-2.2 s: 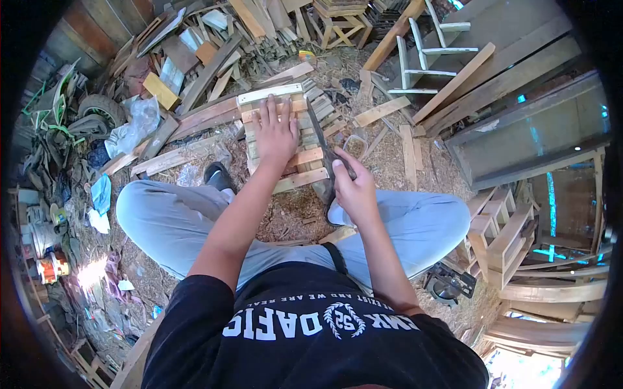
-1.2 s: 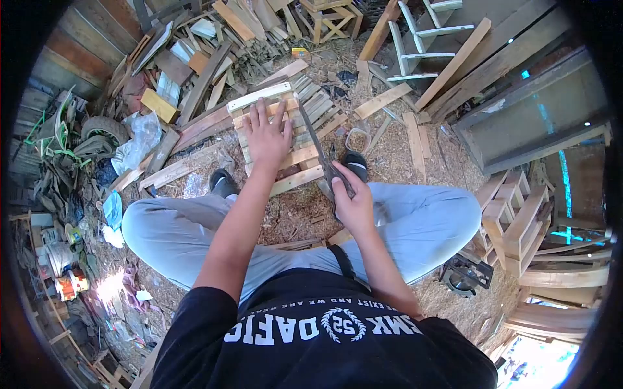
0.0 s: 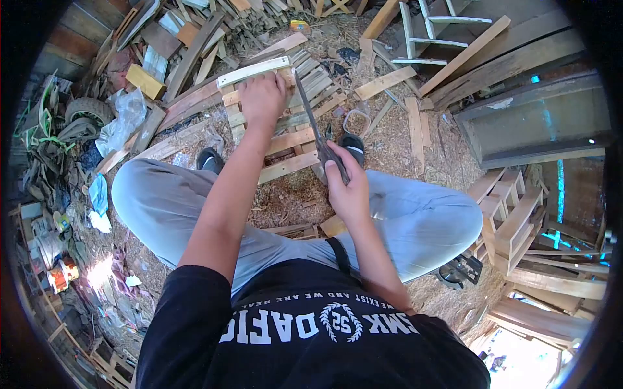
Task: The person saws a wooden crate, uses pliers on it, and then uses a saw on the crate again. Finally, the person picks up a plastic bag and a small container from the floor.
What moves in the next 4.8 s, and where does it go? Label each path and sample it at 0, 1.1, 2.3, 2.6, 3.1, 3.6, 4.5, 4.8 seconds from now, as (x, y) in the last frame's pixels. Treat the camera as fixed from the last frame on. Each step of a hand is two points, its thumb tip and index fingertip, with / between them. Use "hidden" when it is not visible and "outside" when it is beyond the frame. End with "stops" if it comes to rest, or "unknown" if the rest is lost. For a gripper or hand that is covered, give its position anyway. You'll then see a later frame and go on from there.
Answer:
hand saw with dark handle: (317, 134) (324, 158) (330, 182) (314, 150) (312, 151) (314, 148) (326, 146) (319, 141)
left hand: (280, 75)/(271, 83) (286, 93)/(277, 98) (297, 101)/(286, 105) (288, 81)/(277, 88) (285, 80)/(275, 86) (286, 80)/(274, 87) (284, 76)/(277, 72) (284, 69)/(269, 56)
right hand: (328, 163)/(328, 147) (339, 185)/(340, 172) (341, 213)/(342, 194) (321, 178)/(326, 161) (320, 175)/(325, 157) (322, 178)/(326, 159) (335, 183)/(336, 168) (333, 180)/(335, 163)

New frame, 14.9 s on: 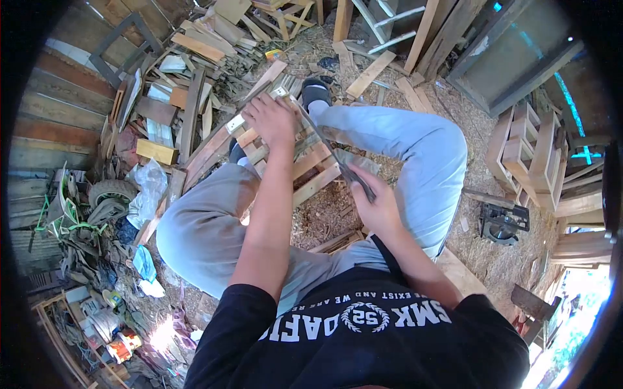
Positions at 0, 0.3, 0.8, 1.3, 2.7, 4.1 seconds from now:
right hand: (353, 184)/(351, 166) (351, 180)/(349, 163) (347, 170)/(344, 156) (351, 181)/(349, 163) (357, 189)/(355, 173) (344, 172)/(343, 154)

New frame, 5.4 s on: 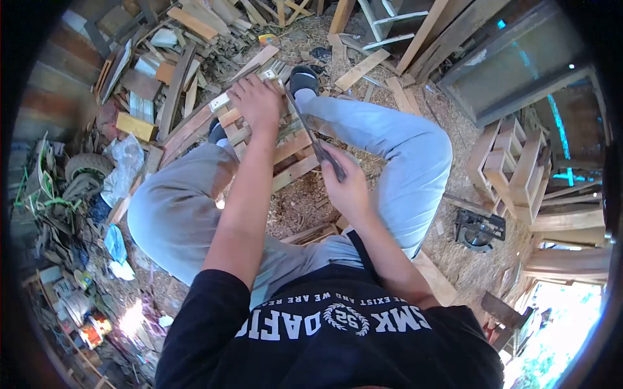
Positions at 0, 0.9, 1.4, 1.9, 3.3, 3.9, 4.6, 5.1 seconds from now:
hand saw with dark handle: (311, 134) (317, 147) (303, 136) (315, 152) (309, 144) (318, 146) (310, 135) (317, 146)
right hand: (324, 164)/(325, 147) (339, 183)/(336, 169) (326, 164)/(322, 150) (337, 184)/(335, 167) (330, 168)/(327, 151) (339, 177)/(337, 163) (331, 164)/(330, 149) (334, 175)/(333, 158)

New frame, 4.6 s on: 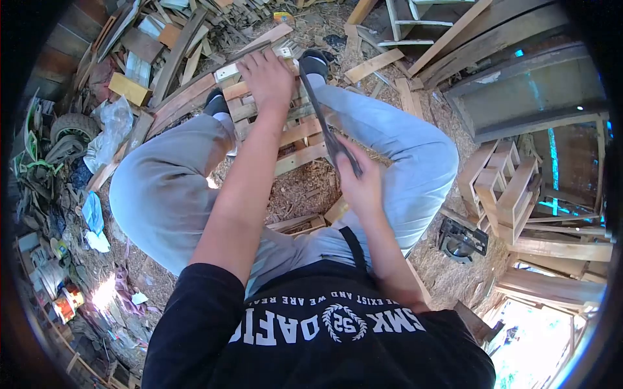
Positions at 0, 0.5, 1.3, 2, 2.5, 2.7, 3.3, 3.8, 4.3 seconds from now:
hand saw with dark handle: (323, 124) (329, 137) (322, 118) (323, 117) (334, 144) (326, 125) (324, 115) (335, 143) (326, 121)
right hand: (341, 158)/(341, 142) (343, 170)/(345, 152) (337, 152)/(337, 136) (335, 150)/(337, 134) (348, 179)/(349, 162) (339, 164)/(339, 147) (335, 150)/(336, 131) (346, 177)/(346, 160) (339, 159)/(341, 142)

